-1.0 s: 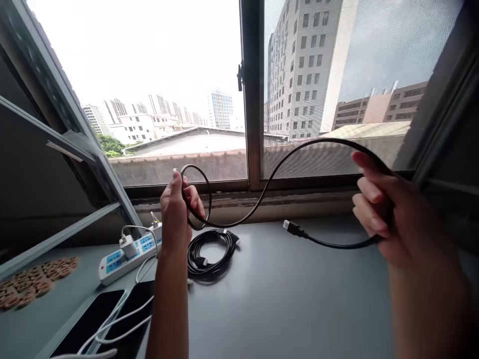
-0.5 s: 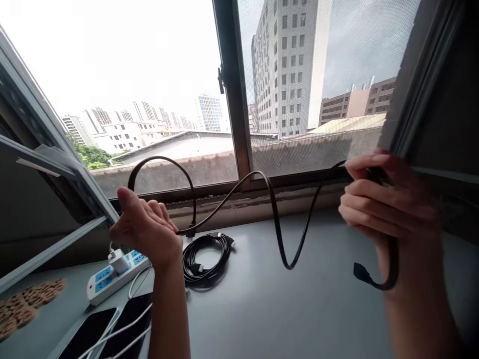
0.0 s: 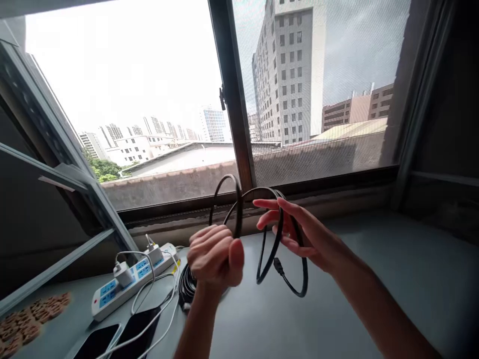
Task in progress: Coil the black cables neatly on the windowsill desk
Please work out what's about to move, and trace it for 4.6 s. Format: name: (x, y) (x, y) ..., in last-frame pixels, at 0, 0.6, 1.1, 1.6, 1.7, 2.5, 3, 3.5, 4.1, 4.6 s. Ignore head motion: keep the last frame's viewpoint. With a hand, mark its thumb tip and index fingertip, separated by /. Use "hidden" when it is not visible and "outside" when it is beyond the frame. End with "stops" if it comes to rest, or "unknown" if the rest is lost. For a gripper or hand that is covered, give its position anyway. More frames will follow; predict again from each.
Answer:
black HDMI cable: (271, 231) (293, 226) (277, 242) (274, 245) (267, 244) (263, 235) (270, 221) (257, 226) (284, 222) (294, 231)
left hand: (244, 232)/(224, 258) (259, 221)/(247, 225) (248, 218)/(235, 231) unknown
right hand: (276, 198)/(252, 202) (281, 218)/(276, 223) (273, 219)/(273, 229) (275, 206)/(277, 226) (270, 211)/(268, 227) (267, 210)/(264, 221) (275, 218)/(264, 210) (268, 218)/(277, 231) (282, 212)/(305, 237) (293, 213)/(332, 240)

